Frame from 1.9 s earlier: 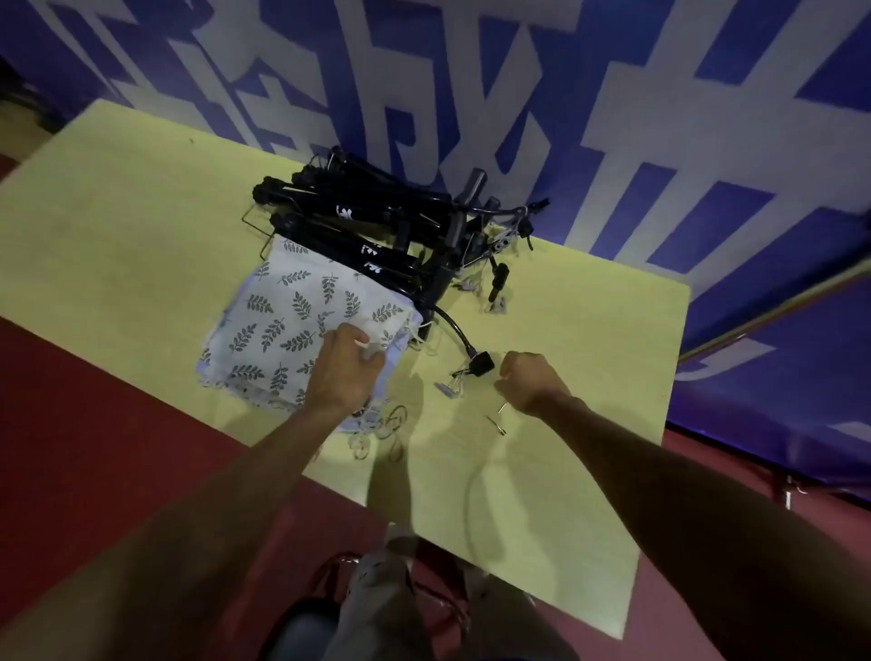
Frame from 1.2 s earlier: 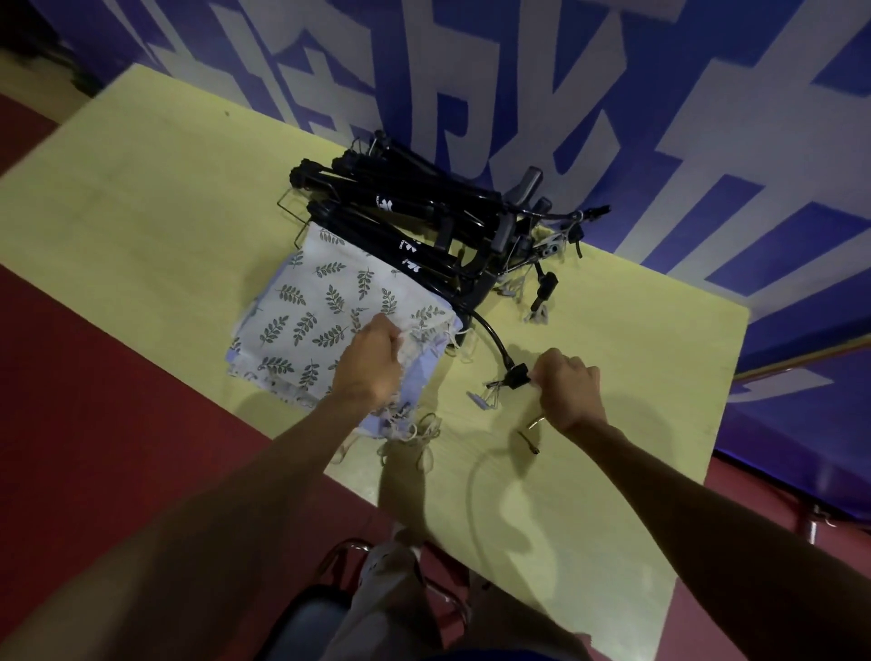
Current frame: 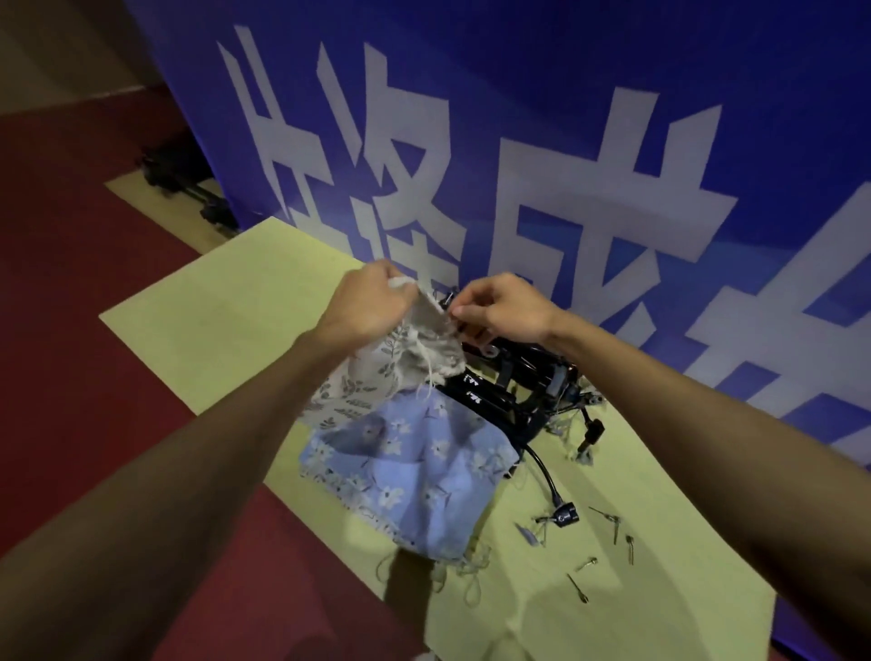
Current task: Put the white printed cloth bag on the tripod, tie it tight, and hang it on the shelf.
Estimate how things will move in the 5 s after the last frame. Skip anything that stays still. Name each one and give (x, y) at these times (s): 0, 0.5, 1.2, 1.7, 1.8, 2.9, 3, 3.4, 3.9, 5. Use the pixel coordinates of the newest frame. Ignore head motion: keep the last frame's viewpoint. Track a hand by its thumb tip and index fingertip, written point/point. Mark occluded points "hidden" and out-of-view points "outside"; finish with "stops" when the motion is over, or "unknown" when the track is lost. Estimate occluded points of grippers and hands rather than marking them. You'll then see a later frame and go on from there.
white leaf-print drawstring bag: (385, 361) (435, 403) (413, 411) (416, 420) (423, 420) (490, 440) (490, 427) (491, 450) (475, 440) (463, 440)
black tripod-like hand pump: hidden (505, 333) (508, 316) (568, 391) (579, 402) (561, 426) (554, 427) (546, 464) (542, 464) (561, 483)
left hand: (409, 279)/(402, 287) (466, 351)/(464, 364) (428, 363)/(435, 368) (419, 374)/(423, 374) (420, 372)/(425, 373) (573, 387)/(577, 390) (569, 385)/(575, 388) (527, 390)/(527, 397) (540, 401)/(536, 407) (547, 437)/(535, 433)
right hand: (457, 310)/(453, 320) (545, 362)/(547, 352) (534, 351)/(543, 335) (635, 469)/(623, 440) (653, 482)/(639, 453) (557, 460)/(554, 439) (550, 460)/(541, 435) (558, 473)/(540, 445) (540, 494)/(552, 487) (586, 456)/(595, 479)

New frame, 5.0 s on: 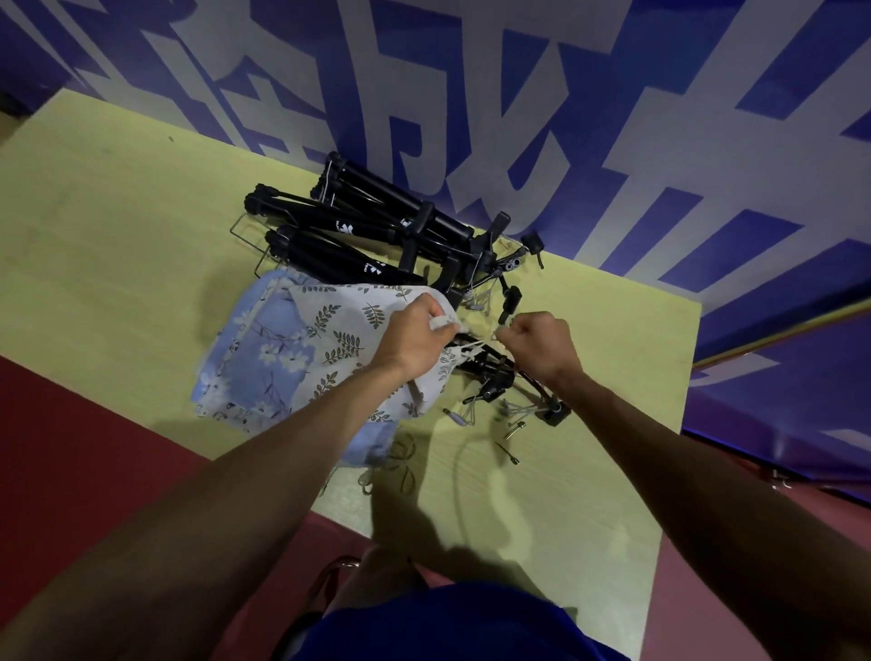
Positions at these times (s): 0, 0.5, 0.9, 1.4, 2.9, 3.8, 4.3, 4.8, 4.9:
white leaf-print drawstring bag: (361, 343) (362, 349) (362, 343) (360, 341) (352, 291) (796, 402) outside outside outside
black tripod-like hand pump: (476, 365) (476, 361) (480, 361) (475, 360) (412, 198) outside outside outside outside
left hand: (455, 320)/(441, 318) (455, 330)/(446, 324) (457, 319)/(448, 316) (449, 311)/(441, 310) (375, 141)/(385, 133) outside outside outside outside
right hand: (501, 330)/(511, 353) (490, 344)/(481, 328) (473, 335)/(477, 338) (484, 333)/(481, 336) (376, 45)/(344, 26) outside outside outside outside

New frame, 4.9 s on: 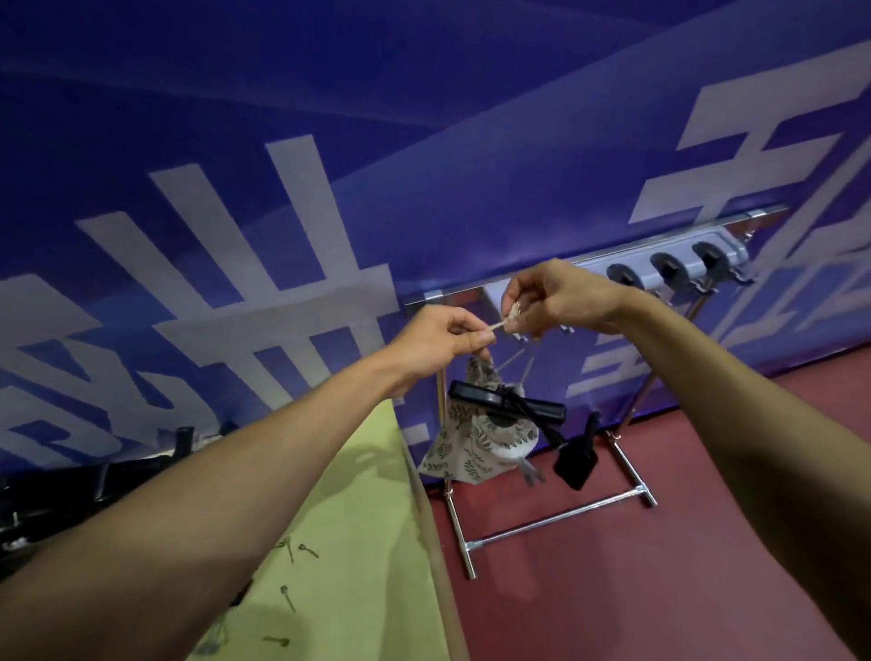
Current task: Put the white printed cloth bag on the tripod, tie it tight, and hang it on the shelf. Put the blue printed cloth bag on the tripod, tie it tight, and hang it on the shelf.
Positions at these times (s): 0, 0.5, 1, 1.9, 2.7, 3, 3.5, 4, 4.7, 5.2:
white leaf-print drawstring bag: (479, 439) (503, 425) (489, 421) (443, 440) stops
black tripod-like hand pump: (504, 405) (528, 386) (514, 389) (481, 398) (481, 398) hidden hidden hidden hidden hidden
small metal inflation needle: (276, 639) (276, 639) (276, 639) (276, 639) (276, 639) (279, 638) (252, 625) hidden hidden hidden
left hand: (491, 338)/(494, 339) (508, 347)/(516, 352) (507, 356)/(515, 352) (108, 516)/(104, 506) outside outside outside outside outside outside
right hand: (508, 332)/(507, 320) (546, 334)/(538, 332) (535, 341)/(527, 338) (189, 484)/(189, 484) (220, 577)/(229, 573) (254, 638)/(265, 608) (251, 627)/(257, 611) outside outside (90, 503)/(100, 482)

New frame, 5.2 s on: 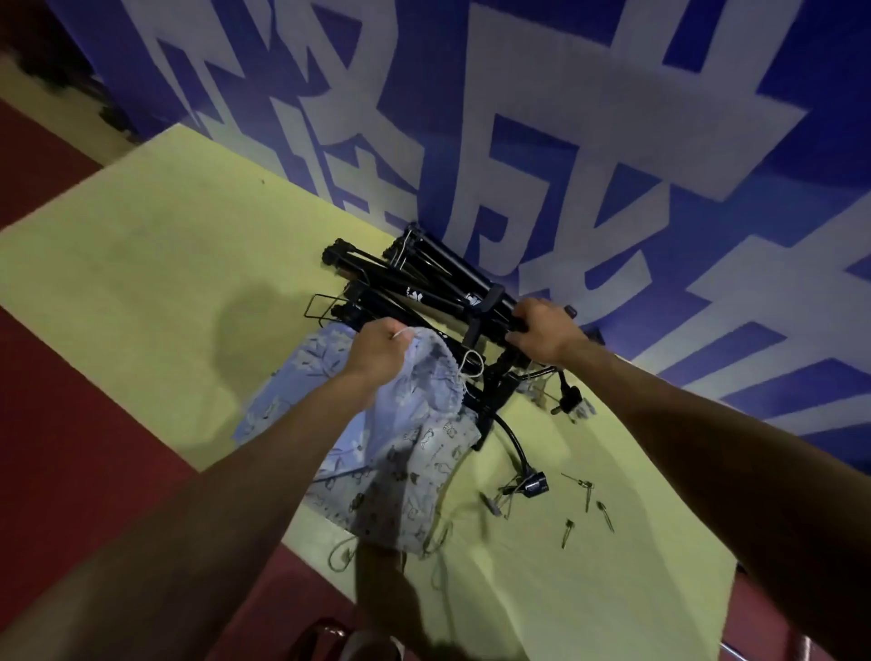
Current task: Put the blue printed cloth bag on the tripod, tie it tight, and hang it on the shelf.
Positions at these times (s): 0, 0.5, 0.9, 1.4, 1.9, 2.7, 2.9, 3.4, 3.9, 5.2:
blue floral drawstring bag: (388, 402) (378, 380) (382, 406) (379, 420) (367, 450) (435, 498) (442, 501) (451, 509) (442, 506) (439, 528)
black tripod-like hand pump with white logo: (415, 293) (417, 298) (443, 292) (547, 345) (522, 409) (487, 425) (500, 440) (517, 462) (511, 463) (521, 463)
left hand: (407, 331)/(407, 351) (395, 322)/(395, 344) (414, 349)/(414, 360) (376, 351)/(383, 362) (435, 344)/(438, 346) (470, 367)/(475, 372) (481, 370)/(486, 376) (501, 383)/(501, 390) (497, 392)/(502, 401) (478, 376)/(475, 377)
right hand: (509, 332)/(516, 316) (448, 319)/(457, 291) (480, 324)/(496, 303) (625, 426)/(618, 387) (612, 457)/(594, 426) (493, 458)/(466, 415) (495, 467)/(461, 440) (507, 449)/(493, 447) (499, 427)/(473, 422) (527, 386)/(519, 395)

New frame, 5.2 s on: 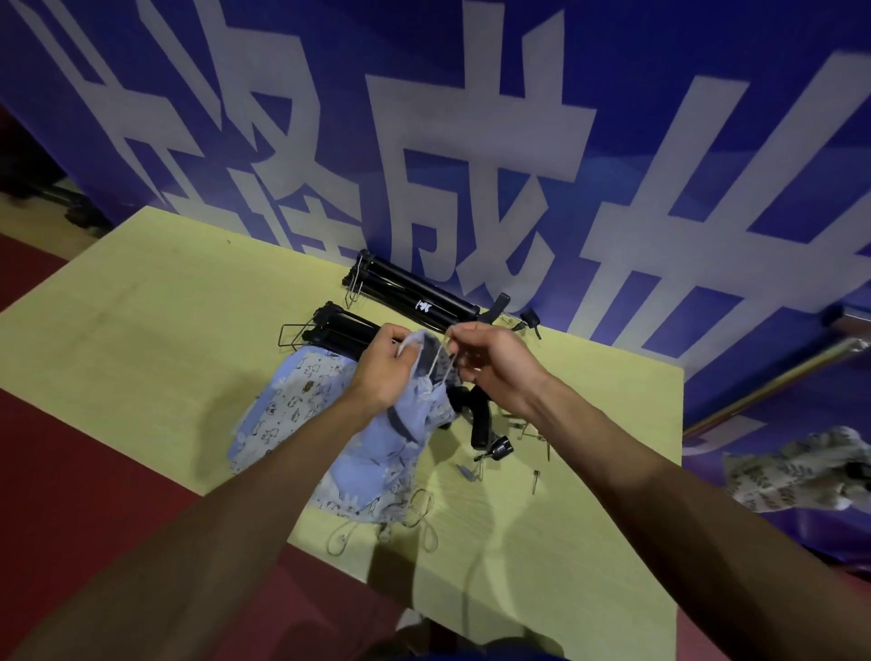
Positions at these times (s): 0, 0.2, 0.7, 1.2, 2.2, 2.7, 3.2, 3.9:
blue floral drawstring bag: (391, 429) (381, 413) (451, 371) (570, 407) (774, 429) (761, 447) (797, 478) outside
black tripod-like hand pump with white logo: (465, 402) (452, 362) (467, 268) (686, 308) outside outside outside outside
left hand: (419, 339)/(418, 342) (408, 322)/(407, 315) (456, 265)/(469, 211) (700, 273)/(647, 288) outside (853, 372)/(826, 329) outside/(831, 348) outside
right hand: (453, 334)/(446, 339) (411, 285)/(423, 297) (412, 141)/(426, 143) (658, 165)/(683, 172) outside (833, 276)/(850, 301) outside outside

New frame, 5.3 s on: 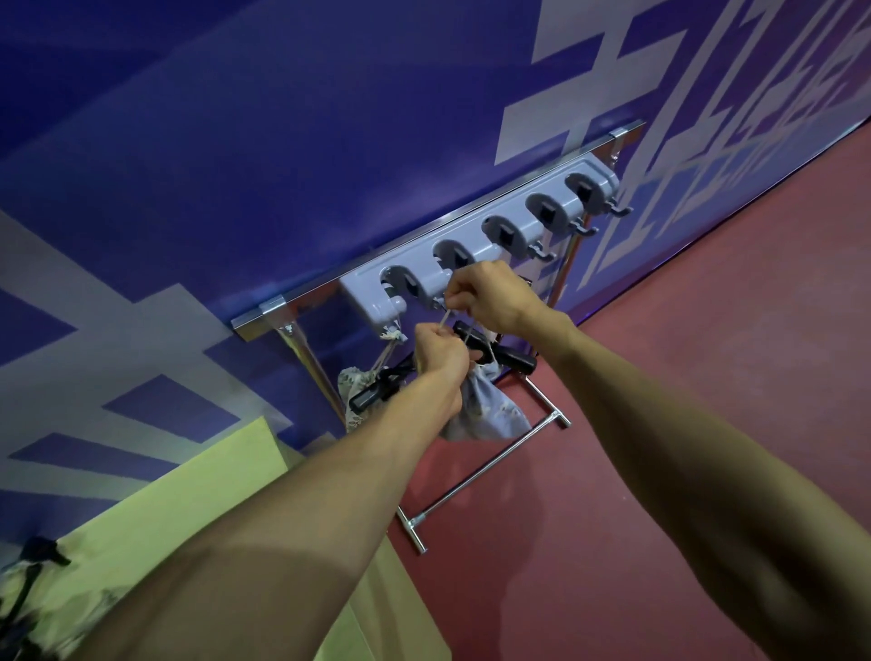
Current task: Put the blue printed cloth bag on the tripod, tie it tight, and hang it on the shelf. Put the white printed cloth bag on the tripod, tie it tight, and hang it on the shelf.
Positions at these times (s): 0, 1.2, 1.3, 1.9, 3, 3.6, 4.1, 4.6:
blue floral drawstring bag: (483, 409) (425, 438) (425, 438) (425, 438) (425, 438) hidden hidden hidden
black tripod-like hand pump with white logo: (490, 350) (438, 385) (438, 385) hidden hidden hidden hidden hidden
left hand: (441, 335)/(452, 331) outside outside outside outside outside unknown
right hand: (461, 298)/(451, 306) (74, 436)/(67, 433) outside outside outside outside outside outside

